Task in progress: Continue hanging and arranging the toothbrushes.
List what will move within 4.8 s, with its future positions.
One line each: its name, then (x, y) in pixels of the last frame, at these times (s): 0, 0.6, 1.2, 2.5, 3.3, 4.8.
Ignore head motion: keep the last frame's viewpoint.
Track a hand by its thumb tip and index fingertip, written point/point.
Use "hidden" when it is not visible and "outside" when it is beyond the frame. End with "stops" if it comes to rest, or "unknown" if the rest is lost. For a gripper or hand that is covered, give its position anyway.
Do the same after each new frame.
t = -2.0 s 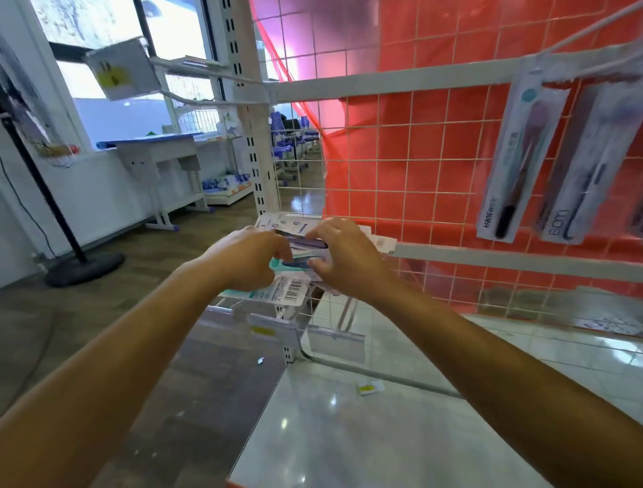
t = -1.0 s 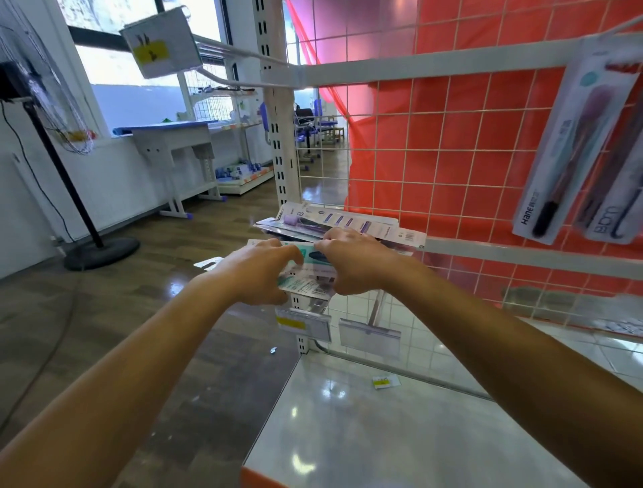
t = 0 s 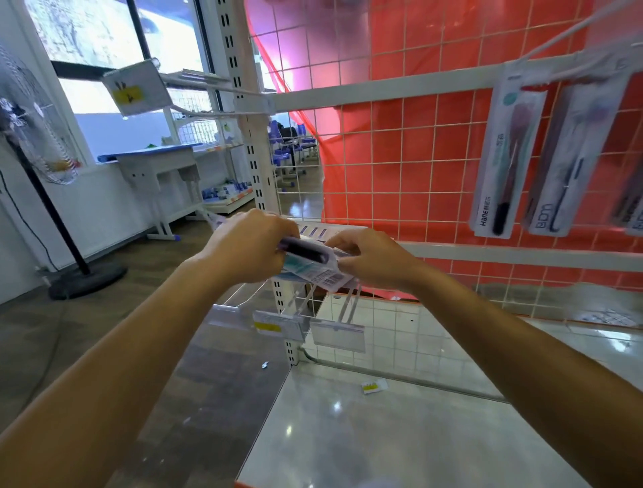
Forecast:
purple Hane toothbrush pack: (278, 241) (369, 167) (429, 202) (461, 242) (486, 287) (366, 78)
blue Hane toothbrush pack: (311, 272) (406, 199) (486, 200) (569, 218) (592, 215) (419, 66)
left hand: (283, 245)/(298, 244) (364, 183)/(355, 177) (435, 166)/(442, 159) (405, 201)/(411, 199) (518, 263)/(524, 275) (359, 51)/(380, 41)
right hand: (335, 262)/(321, 250) (423, 234)/(400, 212) (493, 247)/(472, 210) (564, 246)/(553, 230) (582, 243)/(568, 220) (417, 64)/(404, 47)

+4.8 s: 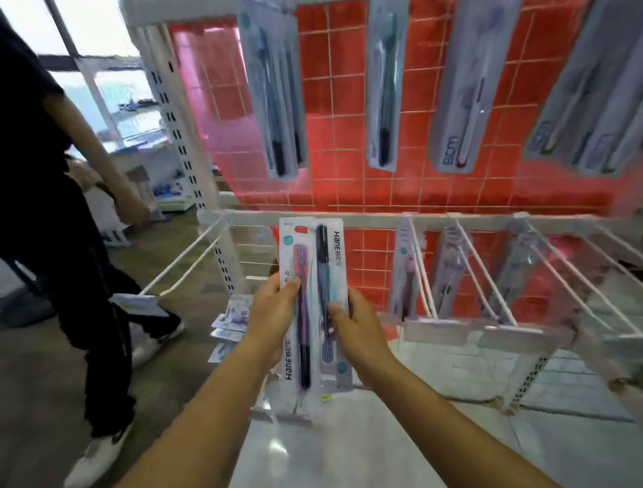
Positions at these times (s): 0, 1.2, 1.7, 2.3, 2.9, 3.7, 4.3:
purple Hane toothbrush pack: (300, 302) (277, 255) (332, 222) (482, 205) (553, 185) outside outside
blue Hane toothbrush pack: (332, 302) (321, 249) (387, 229) (560, 190) (630, 184) outside outside
left hand: (296, 278)/(309, 272) (279, 202)/(306, 214) (332, 178)/(359, 182) (484, 159)/(499, 159) (563, 141)/(589, 131) outside outside
right hand: (330, 301)/(323, 284) (349, 219)/(331, 145) (394, 194)/(378, 128) (552, 152)/(563, 110) (609, 154)/outside outside outside

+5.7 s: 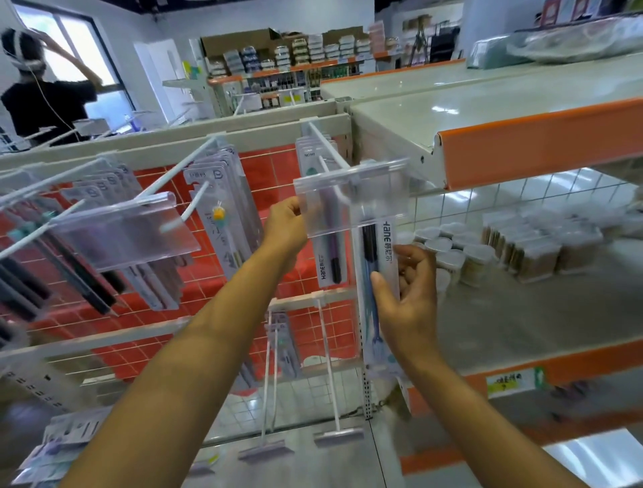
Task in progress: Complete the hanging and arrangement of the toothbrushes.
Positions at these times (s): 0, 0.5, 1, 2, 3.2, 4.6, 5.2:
blue Hane toothbrush pack: (378, 287) (360, 309) (299, 348) (224, 357) (77, 377) outside outside
right hand: (372, 271)/(391, 248) (353, 292)/(373, 270) (294, 326)/(288, 311) (120, 405)/(113, 399) (9, 400)/outside outside outside

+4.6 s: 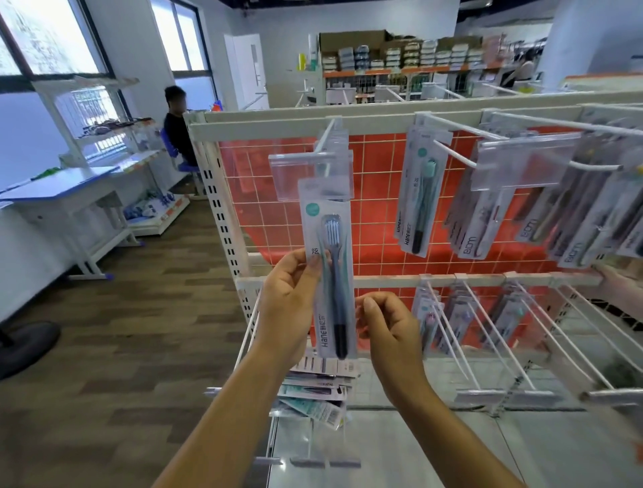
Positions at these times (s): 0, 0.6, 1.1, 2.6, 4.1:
blue Hane toothbrush pack: (331, 270) (329, 246) (334, 220) (332, 252) (332, 252)
left hand: (320, 252)/(328, 253) (318, 233)/(328, 232) (325, 205)/(333, 211) (315, 417)/(310, 400) (301, 411)/(303, 393)
right hand: (367, 299)/(355, 308) (366, 304)/(356, 311) (380, 322)/(370, 328) (344, 414)/(342, 395) (324, 436)/(325, 419)

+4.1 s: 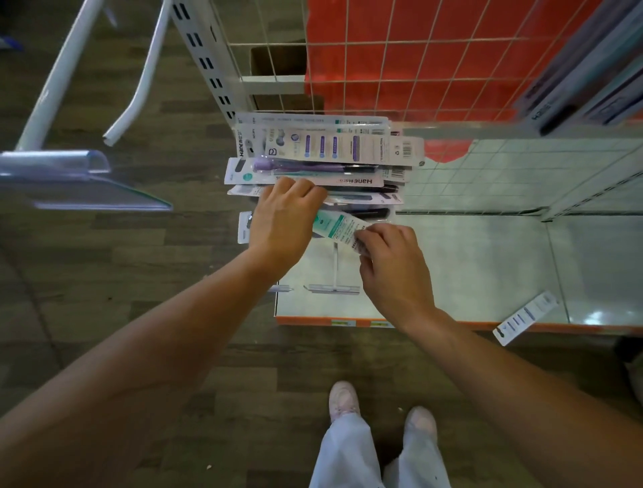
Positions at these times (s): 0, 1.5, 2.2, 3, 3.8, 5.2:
blue Hane toothbrush pack: (327, 223) (527, 70) outside hidden hidden hidden
blue Hane toothbrush pack: (301, 221) (359, 99) outside hidden hidden hidden
left hand: (318, 224)/(321, 196) (348, 95)/(372, 90) outside unknown
right hand: (359, 259)/(360, 234) (620, 148)/(639, 129) (567, 128)/outside unknown

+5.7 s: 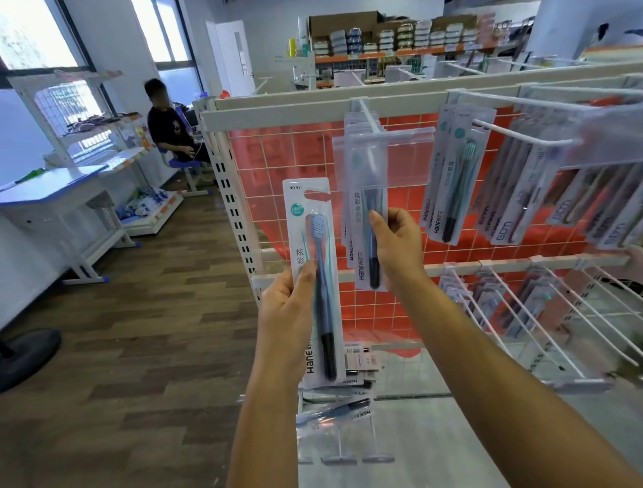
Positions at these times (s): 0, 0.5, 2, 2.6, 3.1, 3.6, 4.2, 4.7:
blue Hane toothbrush pack: (370, 216) (373, 209) hidden (344, 216) (344, 216) (344, 216) hidden hidden
blue Hane toothbrush pack: (318, 282) (321, 280) (370, 246) (377, 226) (372, 210) (392, 206) (392, 206) hidden
left hand: (314, 260)/(333, 263) (317, 263)/(336, 264) (349, 265)/(354, 263) (341, 268)/(345, 266) (343, 280)/(343, 273) (349, 332)/(341, 321) (324, 430)/(323, 407) (318, 429)/(317, 408)
right hand: (372, 210)/(372, 217) (385, 219)/(383, 226) (373, 245)/(370, 249) (374, 226)/(371, 231) (368, 208)/(365, 217) (362, 316)/(369, 311) (362, 410)/(361, 391) (357, 376)/(356, 357)

